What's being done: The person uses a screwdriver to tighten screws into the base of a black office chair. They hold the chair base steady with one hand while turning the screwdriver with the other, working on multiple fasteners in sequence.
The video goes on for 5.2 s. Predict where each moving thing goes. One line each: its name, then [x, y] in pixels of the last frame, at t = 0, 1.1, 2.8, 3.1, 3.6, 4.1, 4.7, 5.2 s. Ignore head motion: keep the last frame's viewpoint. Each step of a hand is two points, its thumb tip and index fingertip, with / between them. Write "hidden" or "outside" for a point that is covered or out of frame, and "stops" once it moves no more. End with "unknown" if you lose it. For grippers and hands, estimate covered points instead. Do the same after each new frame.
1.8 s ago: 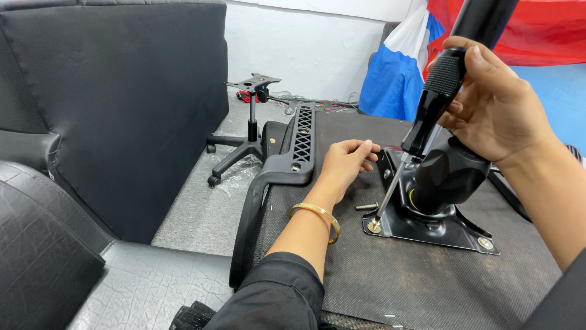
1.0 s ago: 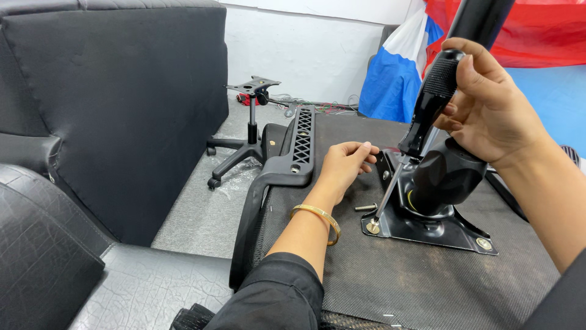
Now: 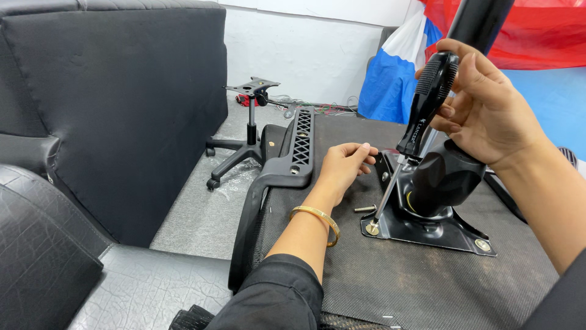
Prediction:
right hand: [469, 55]/[439, 47] [455, 63]/[439, 47] [460, 62]/[441, 50] [468, 60]/[441, 50] [459, 61]/[437, 46] stops

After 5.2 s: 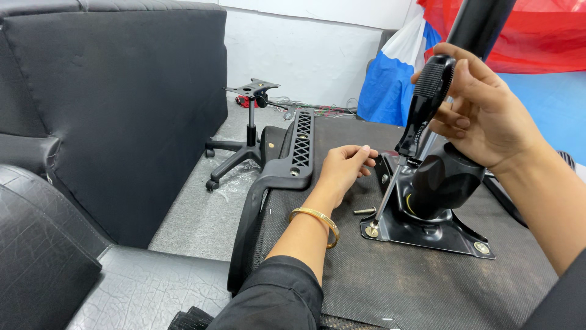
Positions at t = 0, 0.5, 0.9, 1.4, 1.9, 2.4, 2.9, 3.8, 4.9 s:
right hand: [462, 62]/[437, 50] [457, 66]/[437, 47] [456, 64]/[439, 48] [458, 62]/[440, 48] [464, 59]/[438, 48] [460, 62]/[437, 51] [455, 65]/[438, 49] [459, 61]/[441, 47] [471, 54]/[443, 49]

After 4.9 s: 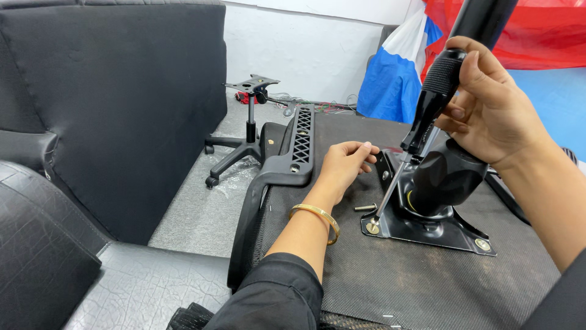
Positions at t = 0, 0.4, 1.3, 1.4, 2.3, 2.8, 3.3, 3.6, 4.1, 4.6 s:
right hand: [474, 51]/[445, 46] [470, 52]/[443, 43] [469, 54]/[445, 42] [468, 55]/[444, 43] [469, 54]/[450, 46] [467, 55]/[448, 43] [467, 58]/[450, 44] [459, 60]/[444, 43] [460, 59]/[443, 41] [466, 56]/[445, 41]

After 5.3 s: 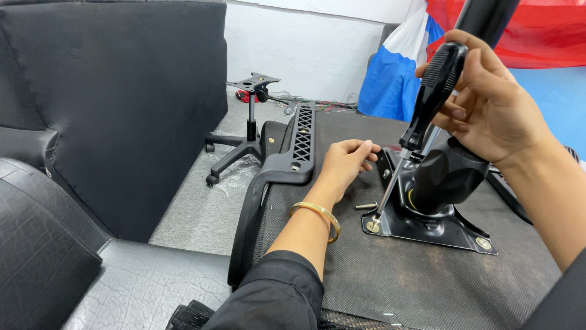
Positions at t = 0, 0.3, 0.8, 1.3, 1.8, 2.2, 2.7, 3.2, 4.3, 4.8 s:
right hand: [473, 50]/[446, 37] [469, 51]/[447, 37] [475, 51]/[449, 40] [483, 49]/[449, 40] [477, 48]/[447, 41] [479, 48]/[447, 47] [464, 58]/[453, 44] [467, 55]/[451, 45] [472, 52]/[445, 43] [471, 52]/[445, 42]

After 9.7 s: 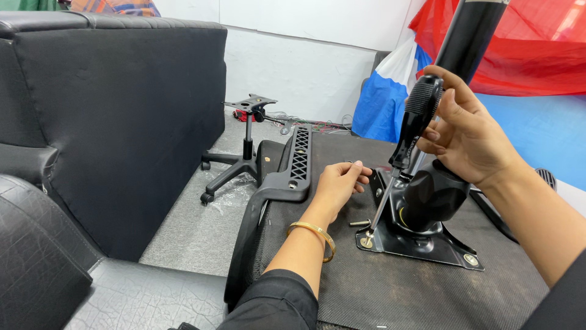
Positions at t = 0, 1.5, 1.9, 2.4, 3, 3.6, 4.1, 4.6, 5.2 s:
left hand: [360, 162]/[370, 174] [360, 162]/[370, 174] [360, 162]/[370, 174] [360, 161]/[370, 173] [361, 162]/[370, 174] [360, 162]/[370, 174] [361, 162]/[370, 173] [363, 162]/[372, 174] [378, 187]/[380, 202]
right hand: [446, 89]/[427, 71] [453, 83]/[429, 71] [454, 85]/[432, 69] [461, 85]/[436, 70] [469, 85]/[437, 70] [467, 81]/[437, 68] [465, 84]/[442, 70] [472, 83]/[447, 69] [468, 85]/[447, 68]

